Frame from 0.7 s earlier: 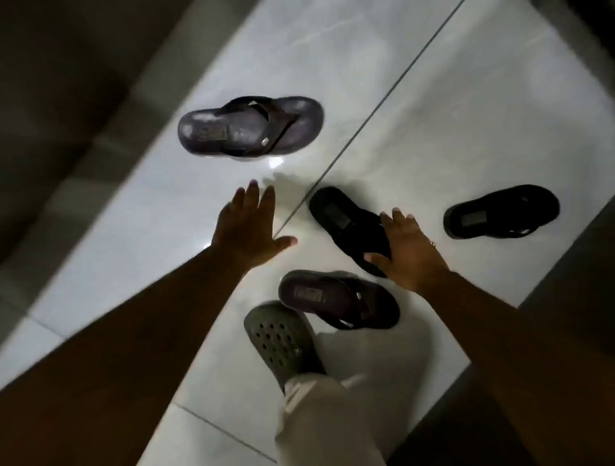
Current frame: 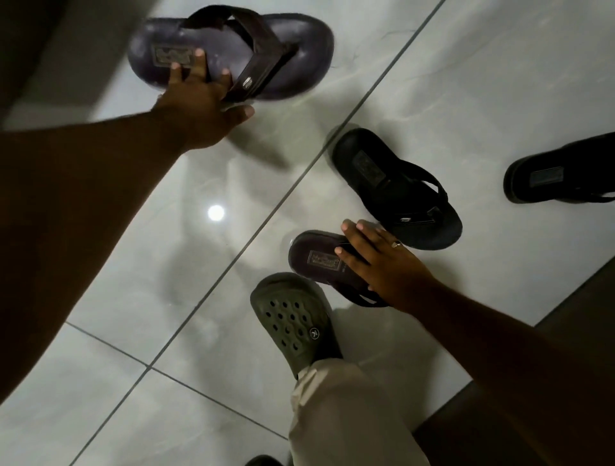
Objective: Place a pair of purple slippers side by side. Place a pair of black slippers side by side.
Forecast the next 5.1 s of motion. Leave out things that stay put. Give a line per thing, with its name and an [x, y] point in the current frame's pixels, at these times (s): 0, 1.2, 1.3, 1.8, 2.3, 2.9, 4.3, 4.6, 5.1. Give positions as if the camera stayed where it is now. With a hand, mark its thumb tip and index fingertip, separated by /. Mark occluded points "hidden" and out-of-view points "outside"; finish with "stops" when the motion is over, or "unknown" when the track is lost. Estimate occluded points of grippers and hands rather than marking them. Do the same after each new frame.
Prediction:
purple slipper: [232, 56] [199, 167] [193, 184] [126, 272] [112, 283] stops
purple slipper: [346, 269] [257, 132] [245, 151] [166, 237] [150, 251] stops
black slipper: [396, 189] [396, 189] [396, 189] [396, 189] [396, 189] [396, 189] [214, 154] [232, 139] [228, 146]
black slipper: [575, 172] [575, 172] [575, 172] [575, 172] [575, 172] [575, 172] [298, 85] [269, 80] [269, 78]
left hand: [243, 112]/[227, 72] [224, 210]/[203, 168] [225, 224]/[196, 178] [171, 297]/[123, 257] [165, 302]/[112, 258] [408, 193]/[395, 118] [242, 187]/[217, 146] [257, 175]/[236, 132] [197, 220]/[147, 168]
right hand: [367, 282]/[344, 244] [270, 151]/[245, 87] [253, 169]/[230, 105] [179, 246]/[141, 197] [184, 229]/[184, 172] [508, 171]/[555, 137] [317, 133]/[304, 94] [294, 129]/[284, 97] [222, 168]/[225, 108]

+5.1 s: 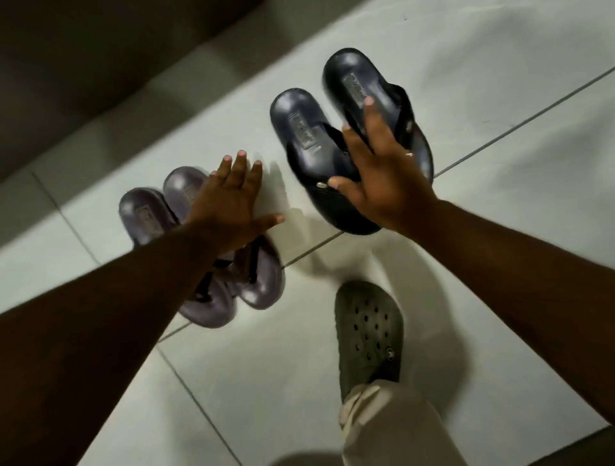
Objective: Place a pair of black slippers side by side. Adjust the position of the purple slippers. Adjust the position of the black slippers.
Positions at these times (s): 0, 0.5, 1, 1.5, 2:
purple slipper: [173, 258] [172, 265] [99, 324] [78, 327] [54, 326]
purple slipper: [226, 238] [219, 244] [151, 297] [130, 295] [115, 292]
left hand: [280, 215]/[255, 156] [207, 306]/[180, 261] [142, 349]/[115, 307] [128, 345]/[100, 303] [229, 277]/[191, 215]
right hand: [331, 176]/[350, 130] [251, 279]/[227, 238] [194, 316]/[162, 282] [169, 309]/[141, 276] [300, 216]/[290, 149]

